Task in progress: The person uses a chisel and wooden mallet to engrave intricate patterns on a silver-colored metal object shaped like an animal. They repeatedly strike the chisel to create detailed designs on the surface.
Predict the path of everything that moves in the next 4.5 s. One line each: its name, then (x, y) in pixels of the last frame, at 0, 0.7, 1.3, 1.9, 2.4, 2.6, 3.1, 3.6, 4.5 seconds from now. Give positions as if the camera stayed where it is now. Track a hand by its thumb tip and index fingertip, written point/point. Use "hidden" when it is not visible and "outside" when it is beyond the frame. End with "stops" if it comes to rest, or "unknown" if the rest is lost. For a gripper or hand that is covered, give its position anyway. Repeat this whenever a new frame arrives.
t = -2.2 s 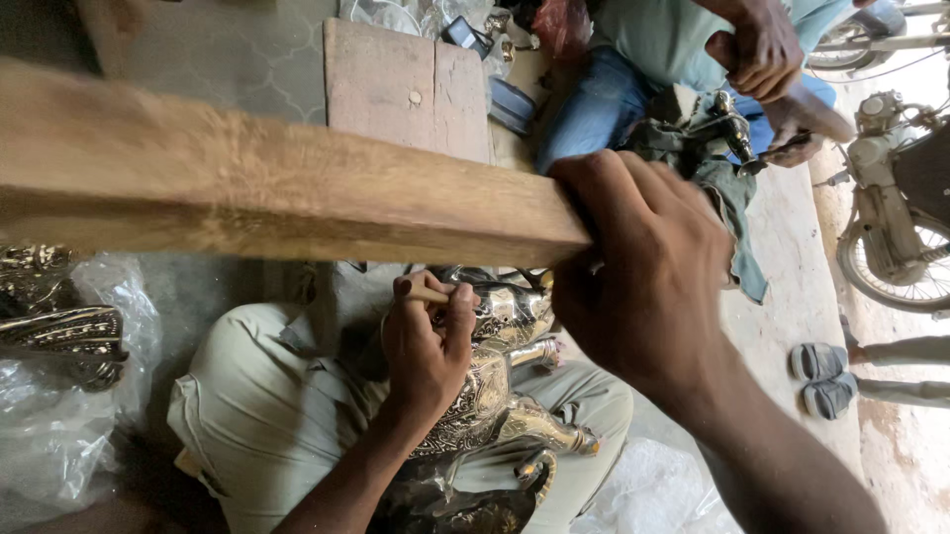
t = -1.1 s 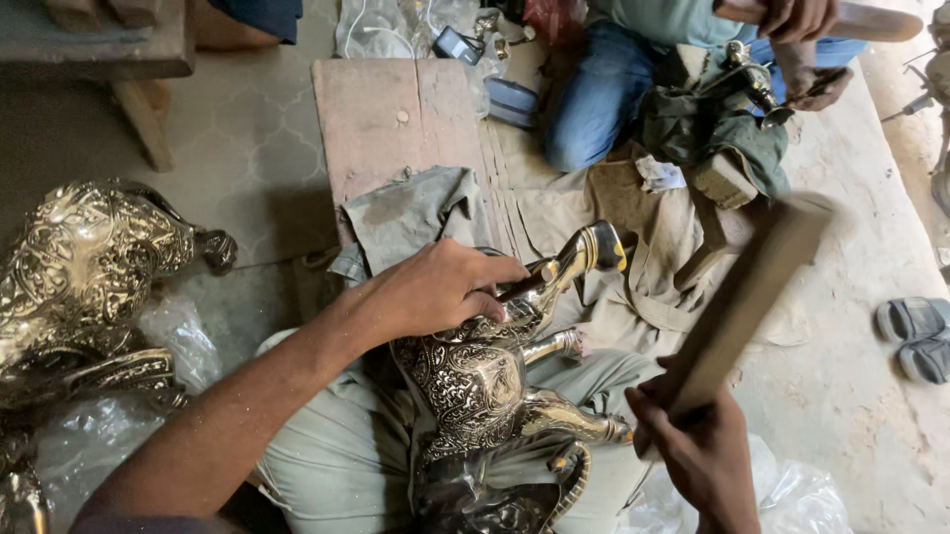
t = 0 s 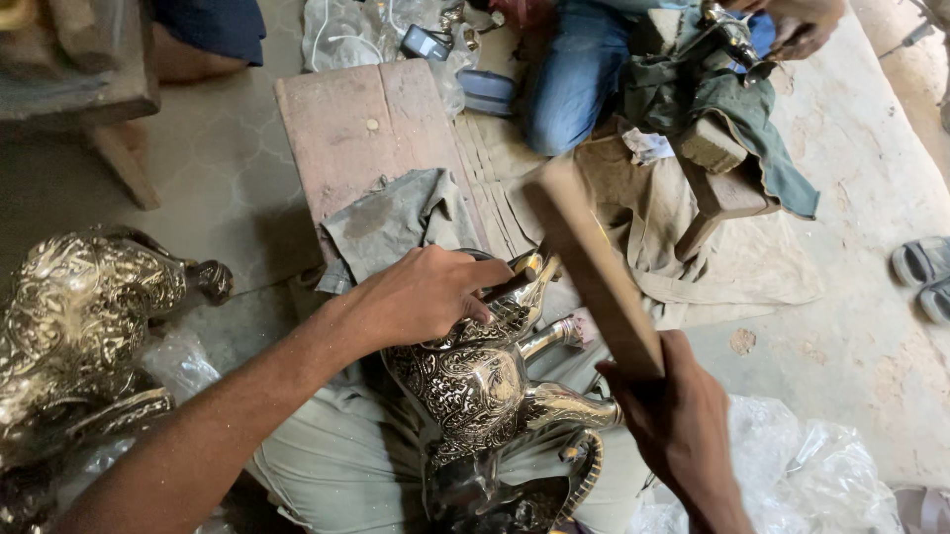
wooden mallet stick: (606, 289) (686, 298) outside (816, 288) (652, 182) (607, 206) (620, 246) (543, 200) (545, 212)
small metal chisel: (505, 282) (503, 299) (426, 289) (427, 230) (463, 252) (464, 256) (464, 259) (463, 258) (468, 269)
left hand: (485, 309)/(497, 280) (485, 313)/(505, 291) (447, 306)/(446, 285) (446, 266)/(439, 233) (474, 290)/(455, 255) (472, 293)/(454, 257) (472, 296)/(460, 260) (467, 296)/(451, 268) (471, 304)/(459, 278)
right hand: (594, 368)/(637, 357) (607, 382)/(640, 370) (853, 428)/(888, 412) (796, 348)/(834, 326) (665, 276)/(687, 207) (651, 253)/(641, 208) (641, 262)/(627, 221) (590, 274)/(581, 225) (598, 259)/(588, 226)

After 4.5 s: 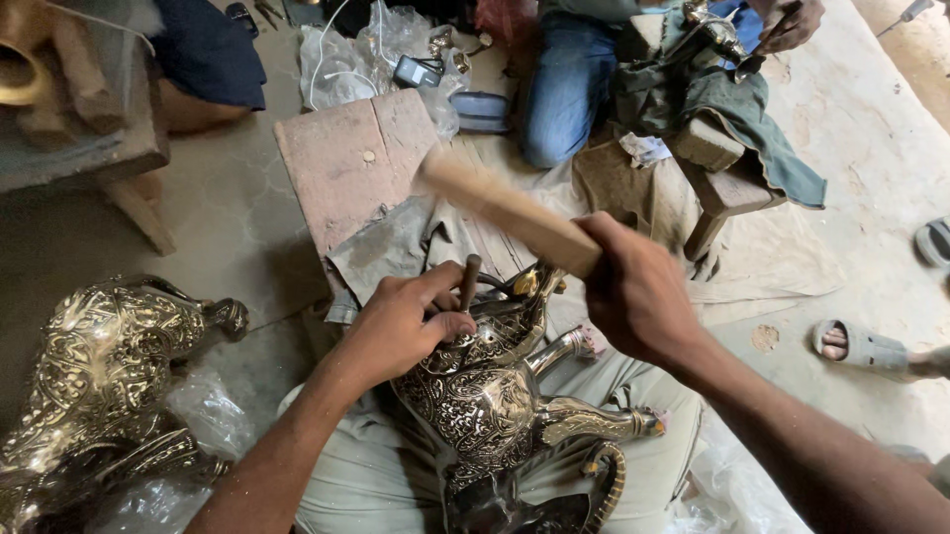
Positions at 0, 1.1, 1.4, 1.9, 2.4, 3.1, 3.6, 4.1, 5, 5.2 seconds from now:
wooden mallet stick: (537, 225) (525, 260) (526, 226) (535, 197) (544, 236) (591, 206) (679, 310) (684, 285) (562, 275) (612, 232)
small metal chisel: (468, 288) (451, 297) (452, 292) (454, 292) (452, 302) (459, 302) (490, 324) (461, 283) (469, 289) (475, 280)
left hand: (473, 322)/(460, 297) (465, 329)/(450, 304) (466, 325)/(453, 299) (465, 328)/(452, 303) (462, 334)/(451, 301) (470, 331)/(460, 301) (451, 333)/(492, 313) (470, 317)/(464, 284) (474, 324)/(474, 286) (485, 316)/(472, 282)
right hand: (594, 267)/(581, 235) (578, 298)/(592, 271) (567, 291)/(577, 258) (555, 298)/(558, 258) (567, 300)/(560, 242) (579, 312)/(605, 263) (615, 369)/(655, 363) (638, 372)/(680, 309) (636, 320)/(623, 292) (638, 329)/(658, 289)

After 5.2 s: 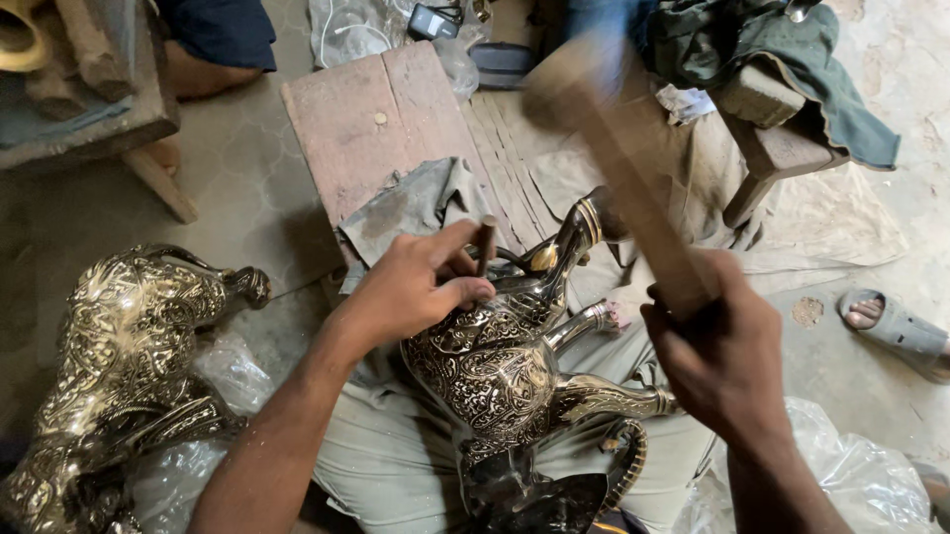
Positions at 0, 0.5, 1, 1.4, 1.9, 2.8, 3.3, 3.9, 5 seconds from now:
wooden mallet stick: (635, 200) (675, 226) (677, 269) (650, 214) (525, 231) (515, 248) (562, 186) (522, 258) (552, 196)
small metal chisel: (484, 251) (471, 245) (383, 261) (448, 291) (450, 288) (452, 293) (454, 292) (458, 296) (449, 297)
left hand: (493, 289)/(481, 253) (487, 283)/(468, 254) (416, 287)/(395, 256) (465, 317)/(442, 272) (460, 315)/(448, 279) (457, 312)/(460, 277) (462, 316)/(451, 280) (452, 317)/(458, 282) (460, 324)/(449, 287)
right hand: (658, 307)/(683, 264) (658, 332)/(690, 292) (635, 375)/(660, 353) (613, 347)/(640, 306) (601, 288)/(613, 261) (611, 318)/(607, 286) (592, 311)/(619, 281) (610, 306)/(605, 280) (600, 296)/(590, 281)

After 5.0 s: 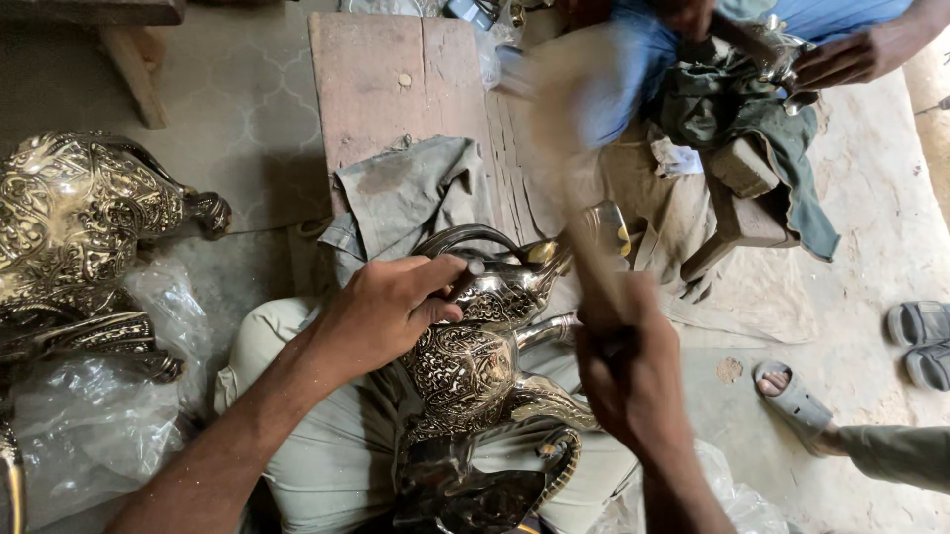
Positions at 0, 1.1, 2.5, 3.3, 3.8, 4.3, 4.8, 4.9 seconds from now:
wooden mallet stick: (586, 208) (598, 218) (487, 178) (475, 166) (465, 167) (458, 160) (453, 171) (456, 178)
small metal chisel: (463, 279) (471, 282) (390, 252) (390, 253) (390, 257) (386, 249) (388, 261) (388, 264)
left hand: (466, 308)/(468, 268) (466, 315)/(470, 274) (423, 275)/(410, 262) (421, 274)/(408, 261) (425, 280)/(412, 265) (420, 272)/(407, 256) (427, 282)/(411, 272) (426, 282)/(409, 275)
right hand: (608, 311)/(600, 295) (586, 321)/(611, 299) (537, 158)/(520, 156) (497, 147)/(494, 142) (494, 130)/(488, 139) (487, 141)/(480, 136) (483, 140)/(477, 143) (503, 153)/(485, 147)

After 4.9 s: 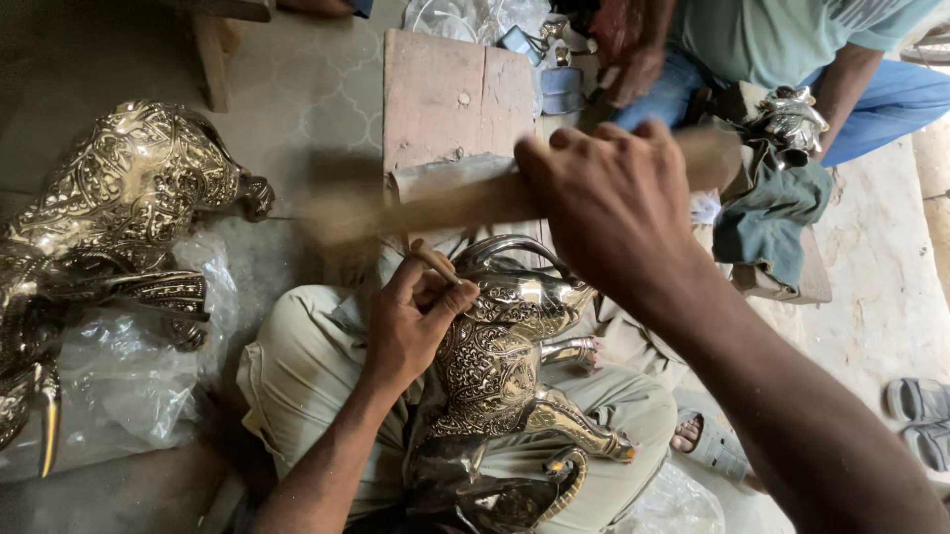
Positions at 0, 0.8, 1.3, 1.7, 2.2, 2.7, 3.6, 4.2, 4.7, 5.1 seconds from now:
wooden mallet stick: (520, 193) (504, 157) (547, 203) (452, 177) (534, 194) (523, 196) (473, 191) (693, 353) (645, 379) (627, 370)
small metal chisel: (436, 264) (432, 262) (438, 265) (438, 261) (441, 264) (443, 273) (435, 269) (401, 411) (447, 357) (394, 422)
left hand: (470, 286)/(454, 277) (463, 280)/(450, 269) (468, 284)/(456, 274) (473, 285)/(457, 278) (470, 283)/(456, 273) (473, 282)/(452, 281) (467, 284)/(452, 283) (434, 424)/(422, 419) (466, 392)/(464, 374) (428, 434)/(428, 423)
right hand: (568, 177)/(552, 169) (586, 141)/(568, 120) (572, 205)/(566, 181) (558, 179)/(545, 161) (541, 196)/(549, 179) (517, 170)/(518, 163) (543, 185)/(524, 159) (652, 416)/(667, 396) (599, 422)/(612, 417) (594, 428)/(618, 407)

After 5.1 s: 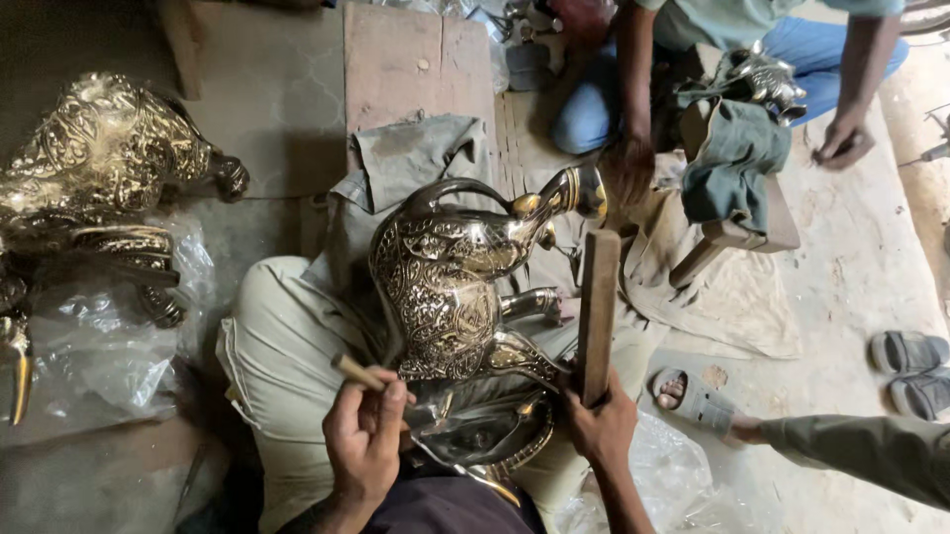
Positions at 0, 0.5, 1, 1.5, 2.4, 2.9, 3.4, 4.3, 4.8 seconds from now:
wooden mallet stick: (597, 326) (565, 345) (639, 324) (644, 92) (590, 107) (569, 29) (556, 32) (579, 103) (596, 110)
small metal chisel: (365, 377) (366, 301) (439, 180) (477, 152) (482, 166) (475, 162) (479, 165) stops
engraved metal elephant figurine: (445, 314) (457, 286) (467, 285) stops
left hand: (400, 386)/(400, 377) (409, 324)/(403, 313) (473, 212)/(442, 195) (501, 173)/(479, 158) (498, 181)/(484, 165) (495, 175)/(478, 168) (498, 182)/(485, 177) (495, 179)/(481, 170) (500, 182)/(482, 181)
right hand: (568, 384)/(591, 363) (518, 383)/(534, 380) (592, 381)/(606, 384) (682, 210)/(711, 156) (639, 94)/(636, 86) (652, 79)/(661, 60) (651, 89)/(647, 62) (624, 77)/(627, 69) (631, 93)/(636, 84)

